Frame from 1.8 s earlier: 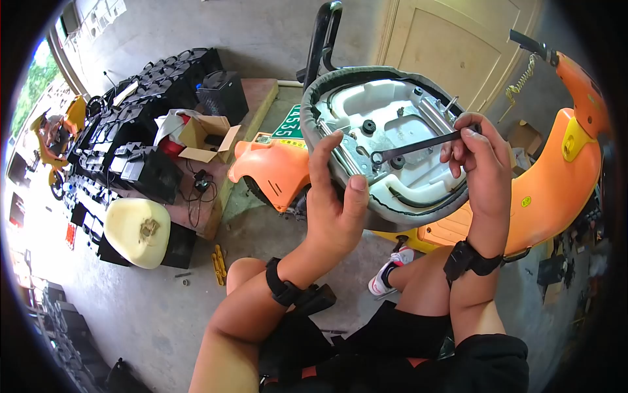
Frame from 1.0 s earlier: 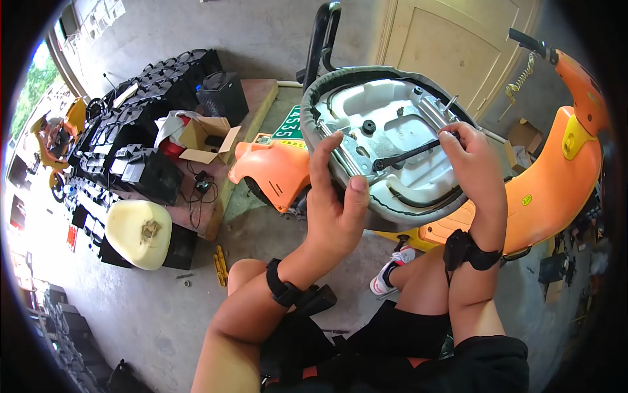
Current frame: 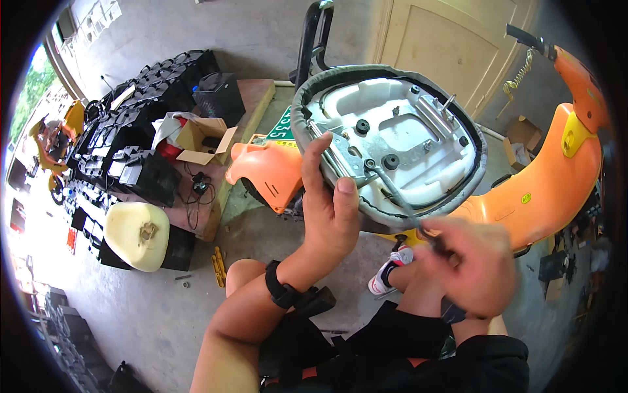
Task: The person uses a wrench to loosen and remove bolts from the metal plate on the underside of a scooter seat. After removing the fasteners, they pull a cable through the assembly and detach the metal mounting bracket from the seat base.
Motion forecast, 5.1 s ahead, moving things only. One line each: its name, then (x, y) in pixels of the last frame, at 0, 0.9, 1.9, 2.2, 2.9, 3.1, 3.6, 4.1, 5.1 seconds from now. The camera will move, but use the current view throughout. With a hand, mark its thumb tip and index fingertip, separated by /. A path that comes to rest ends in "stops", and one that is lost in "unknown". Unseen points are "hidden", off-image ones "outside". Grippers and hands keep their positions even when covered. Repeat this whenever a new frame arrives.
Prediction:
black ring wrench: (404, 206) (360, 204) (413, 145) (413, 144) (417, 158) (420, 169) (388, 211) (384, 210) (333, 210)
scooter seat with white base and metal plate: (390, 144) (395, 144) (383, 147) (385, 147) (385, 147) (387, 146) (396, 148) (393, 147) (402, 138)
left hand: (354, 184)/(325, 136) (334, 172)/(321, 133) (344, 178)/(322, 135) (343, 177)/(322, 134) (342, 180)/(323, 136) (347, 178)/(318, 131) (359, 190)/(329, 142) (354, 185)/(330, 142) (338, 183)/(306, 142)
right hand: (423, 236)/(436, 224) (344, 239)/(334, 219) (447, 125)/(431, 125) (437, 127)/(430, 122) (448, 139)/(456, 154) (452, 165)/(462, 175) (377, 259)/(395, 245) (364, 249)/(383, 226) (359, 249)/(366, 237)

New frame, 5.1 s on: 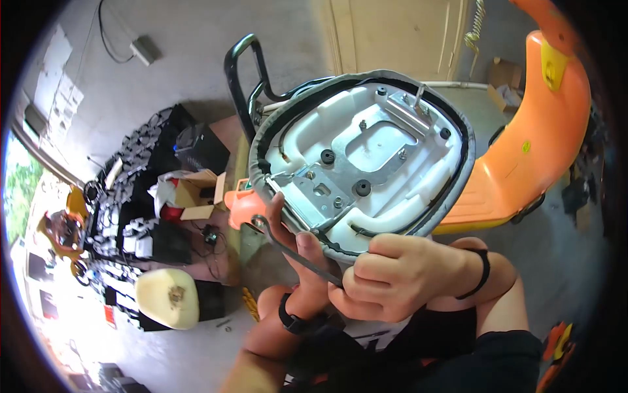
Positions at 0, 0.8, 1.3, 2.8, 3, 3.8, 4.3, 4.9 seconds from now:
black ring wrench: (306, 263) (370, 159) (373, 160) (365, 250) (364, 252) (353, 239) (402, 171) (385, 172)
scooter seat with white base and metal plate: (361, 162) (343, 174) (353, 176) (360, 180) stops
left hand: (308, 233)/(270, 198) (314, 230)/(285, 191) (321, 227)/(286, 194) (306, 243)/(284, 189) (307, 243)/(285, 189) (308, 243)/(281, 187) (311, 239)/(281, 189) (317, 238)/(287, 190)
right hand: (342, 290)/(342, 281) (382, 117)/(391, 137) (382, 132)/(405, 148) (380, 300)/(375, 288) (374, 297)/(370, 286) (367, 289)/(359, 272) (433, 146)/(420, 145) (409, 141)/(405, 146)

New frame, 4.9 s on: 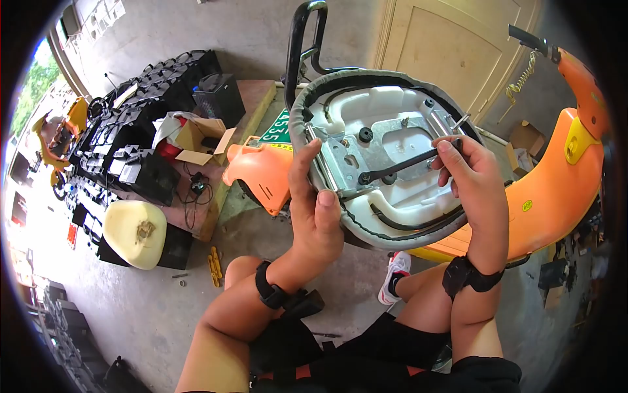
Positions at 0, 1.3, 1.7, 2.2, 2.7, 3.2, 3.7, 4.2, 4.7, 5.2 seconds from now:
black ring wrench: (409, 162) (416, 182) (394, 214) (370, 223) (435, 169) (409, 161) (413, 176) (386, 223) (375, 225) (369, 227)
right hand: (442, 140)/(434, 146) (449, 175)/(463, 196) (405, 260)/(413, 242) (365, 269)/(360, 246) (478, 143)/(458, 141) (437, 143)/(430, 145) (444, 173)/(448, 175) (391, 276)/(385, 255) (369, 264)/(366, 244) (354, 262)/(360, 248)

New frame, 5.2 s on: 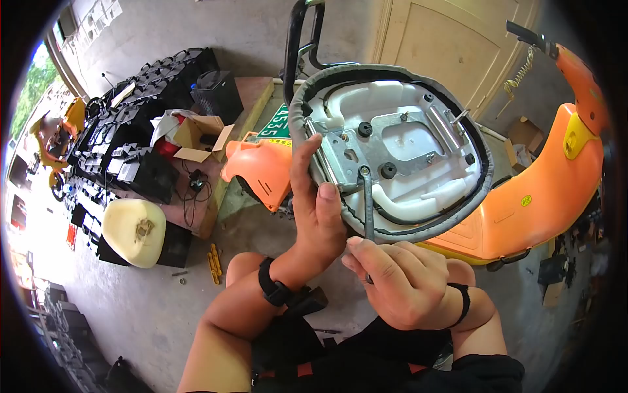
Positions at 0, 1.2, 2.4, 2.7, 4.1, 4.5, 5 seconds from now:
black ring wrench: (369, 218) (437, 141) (408, 161) (411, 183) (376, 221) (373, 212) (426, 160)
left hand: (320, 185)/(305, 136) (328, 193)/(314, 142) (333, 193)/(315, 139) (331, 193)/(313, 137) (319, 193)/(304, 138) (319, 187)/(303, 137) (337, 196)/(317, 143)
right hand: (354, 254)/(360, 240) (509, 184)/(479, 173) (434, 138)/(436, 146) (442, 186)/(451, 188) (357, 264)/(370, 245) (359, 266)/(367, 249) (446, 181)/(438, 173)

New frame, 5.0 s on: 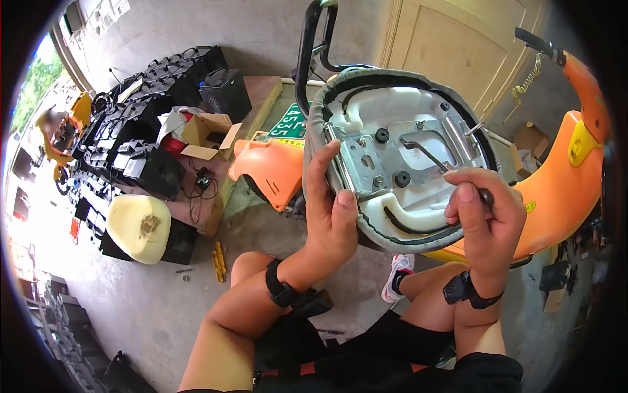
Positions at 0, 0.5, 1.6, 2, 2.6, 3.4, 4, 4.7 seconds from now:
black ring wrench: (439, 165) (430, 182) (425, 180) (414, 214) (384, 226) (382, 226) (357, 226) (431, 179)
right hand: (458, 186)/(450, 178) (468, 178)/(454, 183) (451, 168)/(463, 182) (423, 256)/(440, 237) (371, 272)/(376, 249) (368, 275)/(366, 253) (376, 281)/(363, 272) (473, 152)/(462, 159)

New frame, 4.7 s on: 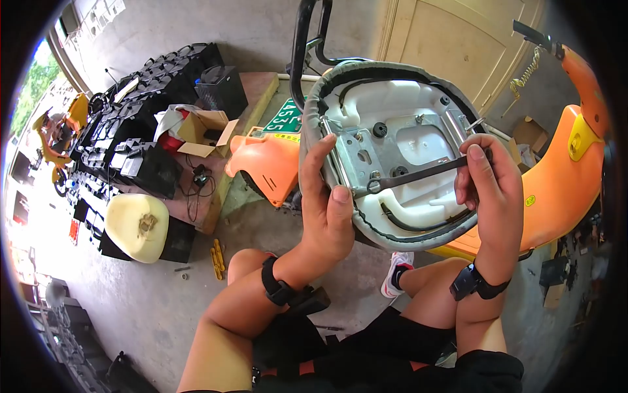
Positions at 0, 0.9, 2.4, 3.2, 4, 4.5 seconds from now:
black ring wrench: (429, 172) (424, 175) (371, 219) (368, 221) (373, 213) (437, 178)
right hand: (472, 144)/(460, 151) (453, 165)/(459, 177) (350, 269)/(356, 239) (356, 264)/(357, 248) (374, 268)/(360, 258) (470, 197)/(464, 177)

